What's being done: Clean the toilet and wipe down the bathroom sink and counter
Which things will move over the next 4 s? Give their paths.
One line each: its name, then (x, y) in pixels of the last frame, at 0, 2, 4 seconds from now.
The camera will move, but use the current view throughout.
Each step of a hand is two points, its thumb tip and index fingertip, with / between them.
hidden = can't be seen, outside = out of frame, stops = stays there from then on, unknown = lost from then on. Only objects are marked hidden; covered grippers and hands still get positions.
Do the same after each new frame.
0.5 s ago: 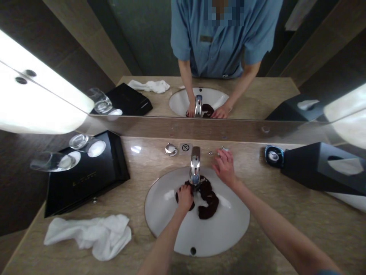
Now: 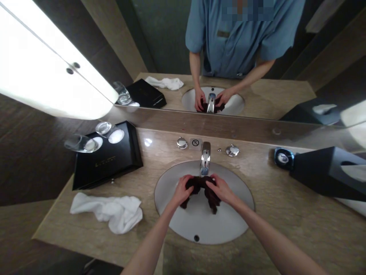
dark brown cleaning cloth: (199, 186) (194, 182) (197, 194)
left hand: (193, 188)/(194, 179) (166, 188)/(162, 186) (198, 182)/(199, 184)
right hand: (207, 181)/(209, 181) (227, 171)/(225, 176) (194, 185)/(196, 187)

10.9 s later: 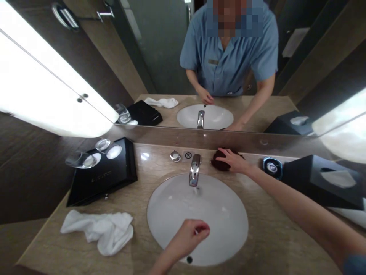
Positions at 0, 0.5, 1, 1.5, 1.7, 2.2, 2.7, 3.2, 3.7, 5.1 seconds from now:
dark brown cleaning cloth: (222, 160) (219, 144) (211, 149) (212, 168) (228, 179) (221, 161) (184, 160) (146, 181) (129, 204) (273, 273)
white towel: (102, 230) (102, 230) (102, 230) (102, 230) (102, 230) (102, 230) (102, 230) (100, 230) (104, 250) (208, 259)
left hand: (208, 231)/(211, 237) (176, 155)/(167, 153) (179, 158)/(175, 154) (181, 191)/(180, 188) (186, 204)/(187, 201) (198, 244)/(199, 237) (184, 248)/(188, 237) (100, 227)/(100, 216) (109, 236)/(99, 226) (192, 254)/(189, 233)
right hand: (230, 166)/(216, 161) (223, 149)/(220, 137) (215, 153)/(211, 138) (220, 183)/(210, 179) (243, 193)/(236, 186) (222, 157)/(217, 151) (183, 157)/(181, 155) (140, 205)/(137, 196) (131, 217)/(121, 207) outside/(274, 270)

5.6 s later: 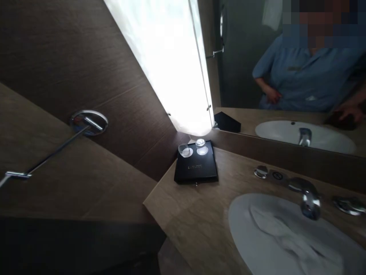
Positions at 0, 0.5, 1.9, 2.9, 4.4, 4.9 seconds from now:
dark brown cleaning cloth: outside (227, 210) (211, 148) (213, 151) (267, 262) (239, 220)
white towel: (289, 241) (289, 241) (289, 241) (289, 241) (294, 232) (250, 205)

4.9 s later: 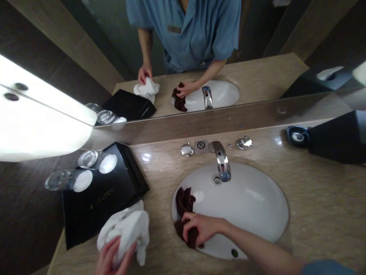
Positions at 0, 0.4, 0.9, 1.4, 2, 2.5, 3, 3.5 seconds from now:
dark brown cleaning cloth: (186, 215) (209, 176) (200, 199) (251, 188) (254, 178) (200, 161) (269, 187) (229, 174)
white towel: (189, 194) (158, 198) (151, 177) (154, 162) (155, 162) (155, 161) stops
right hand: (188, 235)/(182, 226) (207, 189)/(201, 183) (198, 194)/(197, 186) (239, 189)/(236, 176) (247, 170)/(256, 165) (192, 165)/(197, 153) (265, 217)/(250, 205) (221, 184)/(215, 177)

